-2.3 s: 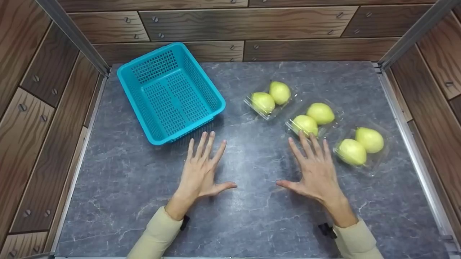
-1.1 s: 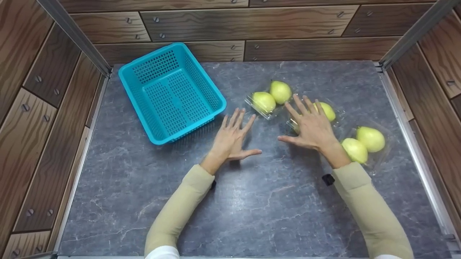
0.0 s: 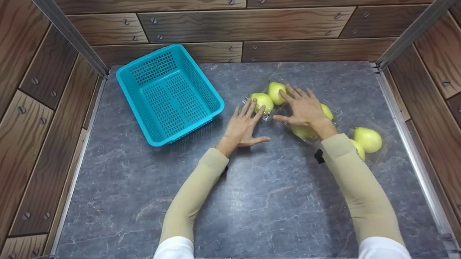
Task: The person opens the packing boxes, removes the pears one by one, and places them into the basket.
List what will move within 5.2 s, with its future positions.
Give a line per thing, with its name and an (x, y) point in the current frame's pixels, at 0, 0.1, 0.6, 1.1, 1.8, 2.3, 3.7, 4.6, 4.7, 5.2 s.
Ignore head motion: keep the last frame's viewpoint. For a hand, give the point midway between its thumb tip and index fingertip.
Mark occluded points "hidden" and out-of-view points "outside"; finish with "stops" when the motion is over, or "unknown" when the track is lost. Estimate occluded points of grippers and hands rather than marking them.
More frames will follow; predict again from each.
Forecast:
clear plastic clamshell box: (270, 101) (270, 101) (267, 103) (263, 107) (257, 116) (252, 122) (248, 137) stops
yellow-green pear: (262, 104) (262, 104) (259, 105) (255, 110) (248, 119) (243, 124) (238, 139) stops
yellow-green pear with stem: (278, 93) (278, 93) (276, 95) (272, 101) (267, 111) (262, 117) (260, 136) stops
right hand: (282, 109) (282, 109) (280, 112) (278, 117) (275, 128) (272, 136) (269, 155) (267, 143) stops

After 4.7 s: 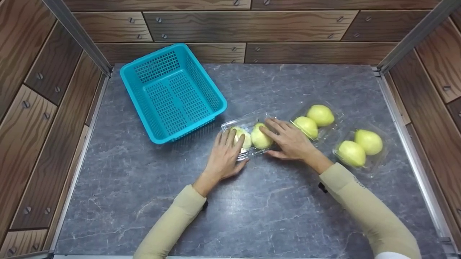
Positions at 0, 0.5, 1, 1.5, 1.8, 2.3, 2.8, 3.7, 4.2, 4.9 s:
clear plastic clamshell box: (251, 137) (250, 138) (250, 141) (249, 144) (249, 146) stops
yellow-green pear with stem: (261, 136) (261, 137) (260, 142) (260, 147) (259, 151) (257, 154) stops
left hand: (253, 150) (251, 150) (250, 152) (247, 155) (247, 157) (247, 156) (246, 155) (240, 153) (228, 152) (227, 155)
right hand: (269, 143) (269, 145) (270, 150) (271, 158) (270, 161) (270, 165) (267, 166) (269, 166) (278, 159) (278, 159)

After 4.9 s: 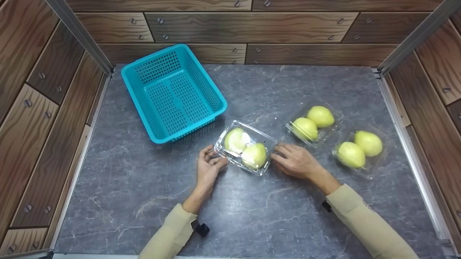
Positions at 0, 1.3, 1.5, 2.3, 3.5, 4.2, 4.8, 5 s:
left hand: (227, 156) (234, 160) (236, 161) (238, 162) stops
right hand: (278, 159) (274, 166) (273, 168) (269, 174) (263, 174) (264, 174) (272, 159) (275, 159)

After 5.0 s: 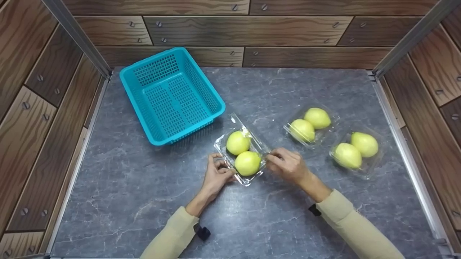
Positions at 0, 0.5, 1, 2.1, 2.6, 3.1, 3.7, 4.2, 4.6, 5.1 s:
yellow-green pear: (238, 143) (238, 142) (238, 142) (238, 143) (238, 148) (237, 151) (237, 152) (237, 152) (236, 154) (236, 159)
yellow-green pear with stem: (248, 163) (249, 162) (249, 162) (252, 163) (254, 165) (256, 166) (256, 166) (256, 166) stops
left hand: (236, 166) (229, 158) (226, 146) (229, 145) (231, 154) (231, 159) (232, 148) (234, 148) (232, 152) (231, 159)
right hand: (273, 160) (278, 159) (280, 159) (283, 157) (286, 152) (288, 147) (291, 140) (291, 135) (289, 132) (285, 127)

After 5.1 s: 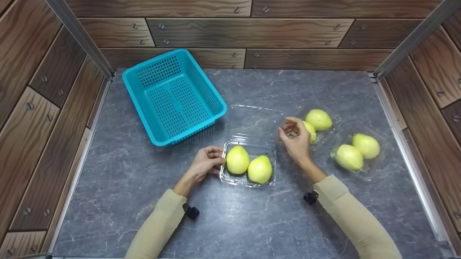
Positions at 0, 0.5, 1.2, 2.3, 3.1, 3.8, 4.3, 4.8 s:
clear plastic clamshell box: (252, 147) (253, 151) (251, 158) (248, 165) (248, 162) stops
yellow-green pear: (238, 160) (240, 166) (239, 174) (236, 177) (237, 172) stops
yellow-green pear with stem: (260, 170) (263, 175) (263, 181) (260, 183) (261, 179) (261, 176) stops
left hand: (233, 160) (235, 167) (234, 176) (231, 178) (232, 174) (232, 171) (232, 170) (230, 167)
right hand: (287, 128) (285, 128) (279, 132) (273, 139) (277, 147) (280, 162) (280, 166) (279, 168)

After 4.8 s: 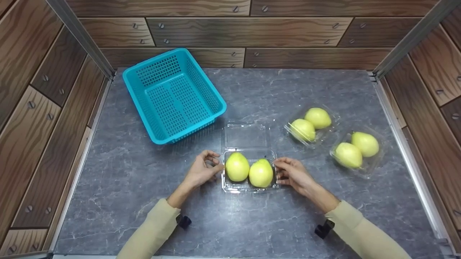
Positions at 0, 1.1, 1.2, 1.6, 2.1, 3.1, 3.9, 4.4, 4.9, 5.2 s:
yellow-green pear: (237, 167) (238, 167) (238, 167) (238, 168) (239, 168) (240, 168) (225, 149) (200, 130) (184, 120) (176, 116)
left hand: (229, 165) (247, 174) (249, 174) (250, 174) (251, 176) (251, 175) (236, 156) (213, 138) (198, 126) (191, 122)

